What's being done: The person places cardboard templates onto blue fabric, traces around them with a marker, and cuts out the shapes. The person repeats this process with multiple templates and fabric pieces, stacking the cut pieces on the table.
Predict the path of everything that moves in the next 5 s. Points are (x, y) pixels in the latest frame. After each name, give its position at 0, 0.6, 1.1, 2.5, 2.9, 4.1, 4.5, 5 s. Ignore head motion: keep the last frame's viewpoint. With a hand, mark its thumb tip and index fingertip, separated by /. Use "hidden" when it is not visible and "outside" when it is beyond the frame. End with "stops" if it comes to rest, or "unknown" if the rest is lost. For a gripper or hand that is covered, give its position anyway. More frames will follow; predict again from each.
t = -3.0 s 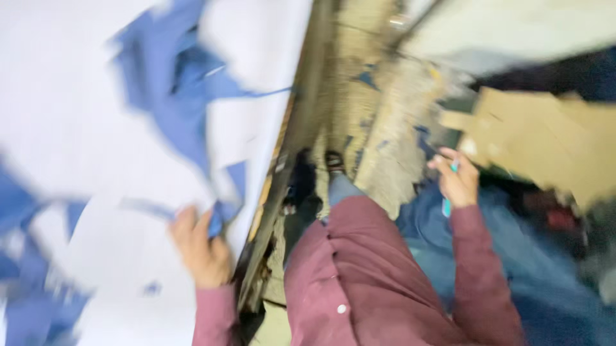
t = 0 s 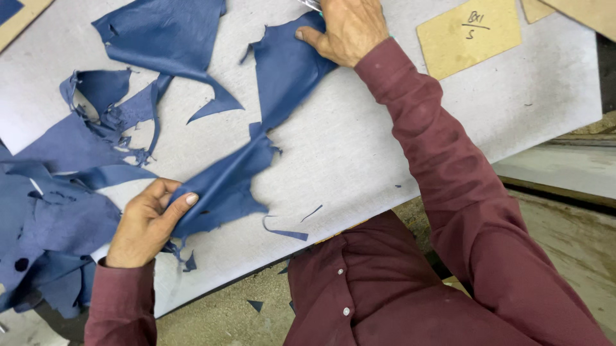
teal-handled cutting knife: hidden (527, 123) (488, 116) (499, 105) (509, 106) outside (538, 120) (507, 177)
long ragged blue fabric piece: (241, 163) (262, 205) (290, 164) (342, 158) (379, 149) (369, 144) stops
notched tag-shaped cardboard template: hidden hidden hidden hidden hidden outside (458, 104) (433, 184)
left hand: (194, 198)/(192, 197) (224, 222)/(225, 212) (227, 163)/(215, 136) (402, 158)/(394, 100) (436, 157)/(438, 92) (445, 183)/(413, 116) (388, 144)/(378, 119) (400, 200)/(395, 190)

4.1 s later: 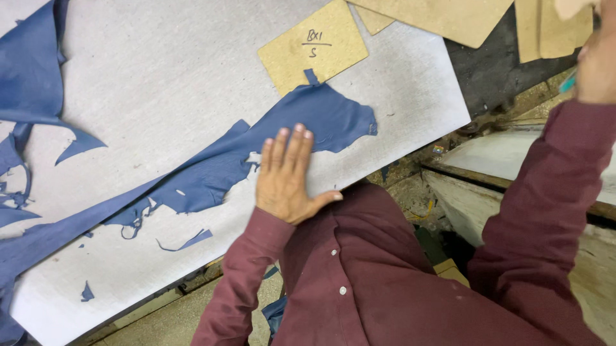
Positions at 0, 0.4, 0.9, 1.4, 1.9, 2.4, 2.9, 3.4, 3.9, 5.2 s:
teal-handled cutting knife: (570, 83) (417, 126) (394, 185) (357, 126) (393, 47) (366, 143) (363, 145) (394, 144) (339, 152) (330, 108)
notched tag-shaped cardboard template: (573, 8) (345, 115) (327, 196) (304, 124) (305, 125) (303, 123) (303, 124) (313, 130) stops
wide yellow cardboard template marked BX1/5: (313, 49) (313, 49) (313, 49) (313, 49) (303, 23) (302, 32) stops
left hand: (341, 194)/(302, 130) (273, 163)/(256, 139) (298, 215)/(300, 204) (284, 156)/(270, 127) (288, 157)/(272, 129) (278, 158)/(268, 132) (277, 157)/(266, 132) (258, 131)/(266, 116) (282, 138)/(324, 112) (363, 195)/(326, 144)
right hand: (572, 7)/outside (393, 120)/(393, 107) (366, 183)/(364, 165) (340, 121)/(349, 113) (344, 42)/(354, 10) (353, 135)/(348, 117) (349, 136)/(346, 116) (361, 145)/(355, 128) (307, 166)/(298, 156) (294, 131)/(282, 117)

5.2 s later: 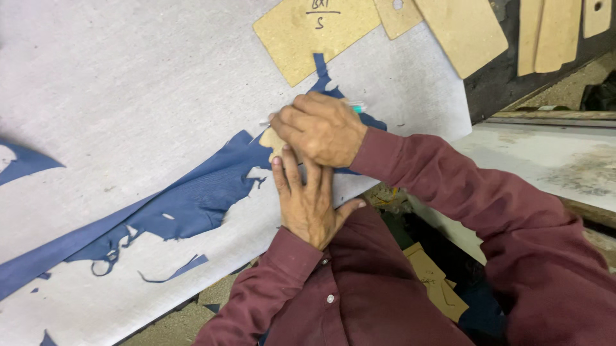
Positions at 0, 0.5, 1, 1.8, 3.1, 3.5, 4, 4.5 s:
teal-handled cutting knife: (332, 112) (387, 166) hidden hidden (397, 138) (393, 143) (299, 185) (314, 144)
long ragged blue fabric piece: (197, 197) (197, 197) (197, 197) (197, 197) (215, 198) (156, 211) (155, 215) (140, 224)
notched tag-shaped cardboard template: (281, 137) (281, 137) (281, 137) (281, 137) (316, 126) (349, 112) (350, 117) (350, 117)
tag-shaped blue fabric cutout: hidden hidden hidden hidden (291, 144) (301, 139) (299, 147) (284, 156)
thin curved blue fabric scrap: hidden (365, 150) (358, 168) stops
left hand: (361, 200)/(323, 149) (308, 119)/(337, 100) (320, 116)/(362, 112) (339, 121)/(370, 111) (227, 179)/(211, 174) (246, 162)/(222, 164) (263, 169)/(243, 172) (257, 186)/(230, 176)
right hand: (291, 136)/(279, 121) (374, 158)/(377, 144) (265, 169)/(270, 154) (277, 173)/(279, 157) (328, 146)/(335, 106) (356, 141)/(355, 106) (284, 177)/(288, 165) (292, 155)/(297, 137)

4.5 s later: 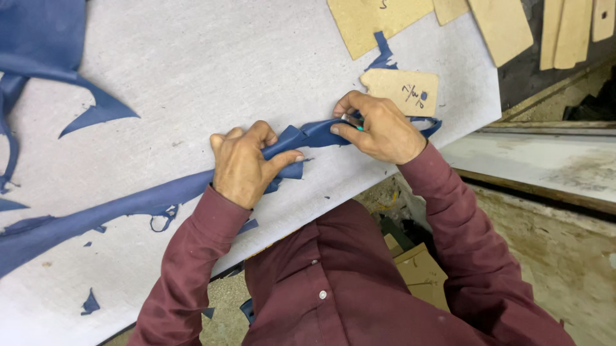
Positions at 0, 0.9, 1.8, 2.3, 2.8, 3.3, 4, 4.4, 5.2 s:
teal-handled cutting knife: (355, 123) (287, 109) (287, 107) (340, 47) (183, 181) (224, 180) (454, 80) (450, 82) (444, 86)
long ragged blue fabric piece: (188, 189) (163, 201) (165, 199) (170, 192) (78, 211) (145, 197) (271, 200) (204, 165) (229, 147)
tag-shaped blue fabric cutout: (327, 133) (306, 73) (306, 73) (310, 72) (96, 273) outside hidden hidden hidden
left hand: (302, 159)/(275, 149) (256, 113)/(239, 118) (255, 110)/(240, 111) (266, 104)/(229, 82) (93, 243)/(62, 217) (52, 256)/outside outside (105, 231)/(47, 207) (159, 255)/(89, 254)
right hand: (334, 133)/(339, 116) (289, 118)/(282, 102) (296, 113)/(289, 98) (327, 69)/(331, 37) (165, 192)/(154, 175) (209, 184)/(208, 164) (408, 97)/(403, 86) (348, 101)/(365, 78) (363, 79)/(388, 24)

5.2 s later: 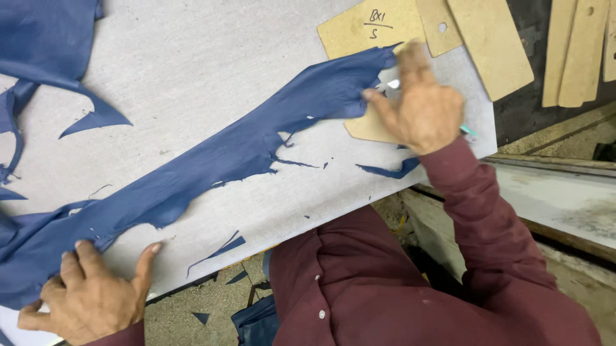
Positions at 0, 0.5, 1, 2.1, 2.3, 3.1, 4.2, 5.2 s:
teal-handled cutting knife: (438, 115) (393, 146) (326, 204) (411, 148) (423, 136) (595, 85) (349, 131) (320, 296)
long ragged blue fabric piece: (221, 159) (211, 173) (170, 233) (84, 252) stops
notched tag-shaped cardboard template: (377, 125) (377, 125) (377, 125) (387, 120) (402, 98) (409, 101) stops
narrow cardboard template with a hole: hidden hidden hidden outside outside (573, 46) (281, 149) (279, 157)
left hand: (147, 255)/(83, 247) (73, 266)/(71, 254) unknown
right hand: (358, 103)/(384, 53) (359, 132)/(350, 119) (312, 192)/(312, 168) (363, 135)/(373, 96) (388, 110)/(411, 75) (542, 71)/(564, 71) (330, 125)/(325, 106) (313, 268)/(299, 261)

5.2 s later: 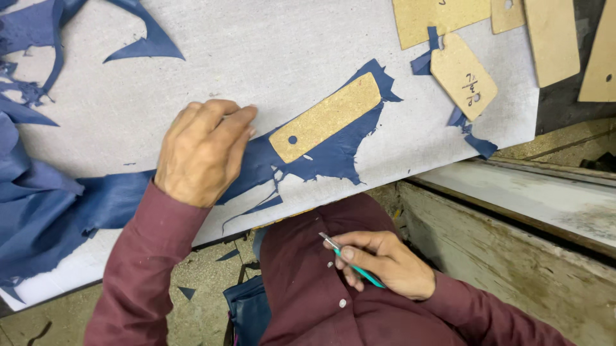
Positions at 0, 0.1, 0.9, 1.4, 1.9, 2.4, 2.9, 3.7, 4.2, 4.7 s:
teal-handled cutting knife: (353, 262) (359, 222) (519, 46) (386, 112) (375, 82) (395, 164) (327, 203) (304, 188) (288, 177) (370, 26)
long ragged blue fabric piece: (130, 197) (130, 197) (130, 197) (130, 197) (130, 197) (130, 197) (130, 197) (130, 197) (149, 195) (201, 124)
notched tag-shaped cardboard template: (463, 76) (463, 76) (476, 79) (478, 74) stops
narrow cardboard template with a hole: (325, 117) (325, 117) (325, 117) (325, 117) (325, 117) (325, 117) (325, 117) (353, 148) (345, 149) (345, 149)
small jagged blue fabric scrap: (426, 55) (426, 55) (439, 42) outside outside outside outside outside outside hidden
left hand: (249, 133)/(253, 114) (272, 130)/(283, 115) (298, 112)/(338, 101) (298, 129)/(339, 101) (378, 183)/(337, 123) (332, 104)/(348, 71) (317, 108)/(347, 93) (362, 198)/(338, 155) outside unknown
right hand: (348, 235)/(332, 228) (358, 226)/(345, 212) (424, 69)/(422, 59) (398, 122)/(396, 100) (350, 107)/(337, 95) (381, 152)/(382, 136) (331, 200)/(328, 182) unknown

